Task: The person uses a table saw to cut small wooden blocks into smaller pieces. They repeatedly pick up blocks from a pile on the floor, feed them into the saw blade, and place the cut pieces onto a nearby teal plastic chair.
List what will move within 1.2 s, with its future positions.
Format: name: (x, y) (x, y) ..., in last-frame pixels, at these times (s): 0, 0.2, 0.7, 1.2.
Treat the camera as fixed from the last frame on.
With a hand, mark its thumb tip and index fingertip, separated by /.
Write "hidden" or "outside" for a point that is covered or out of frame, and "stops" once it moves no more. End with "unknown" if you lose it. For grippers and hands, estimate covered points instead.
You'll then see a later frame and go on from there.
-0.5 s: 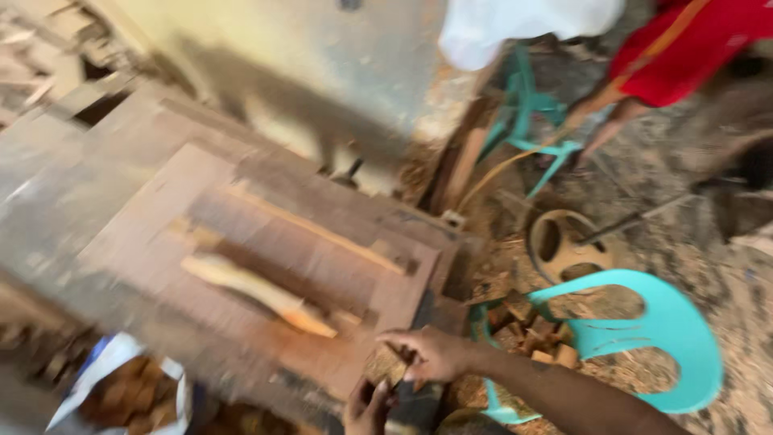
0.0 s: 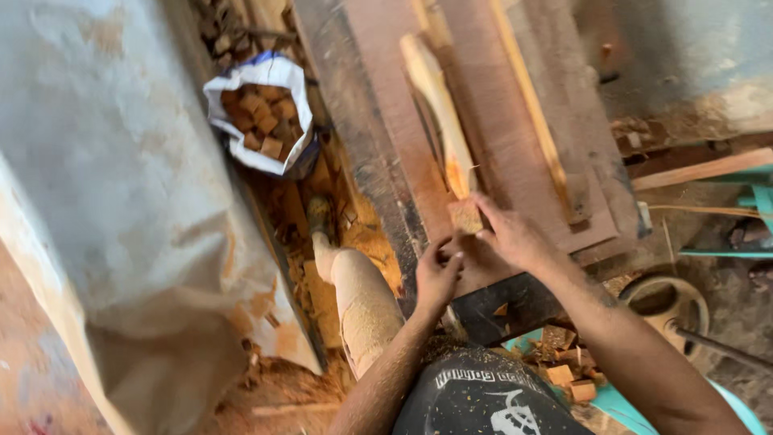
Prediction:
small square wooden block: (465, 216) (457, 204) (451, 177) (447, 148)
left hand: (461, 255)/(450, 236) (471, 254)/(449, 218) (476, 235)/(443, 194) (485, 263)/(462, 230)
right hand: (476, 235)/(471, 188) (472, 220)/(468, 175) (461, 195)/(456, 151) (460, 165)/(455, 121)

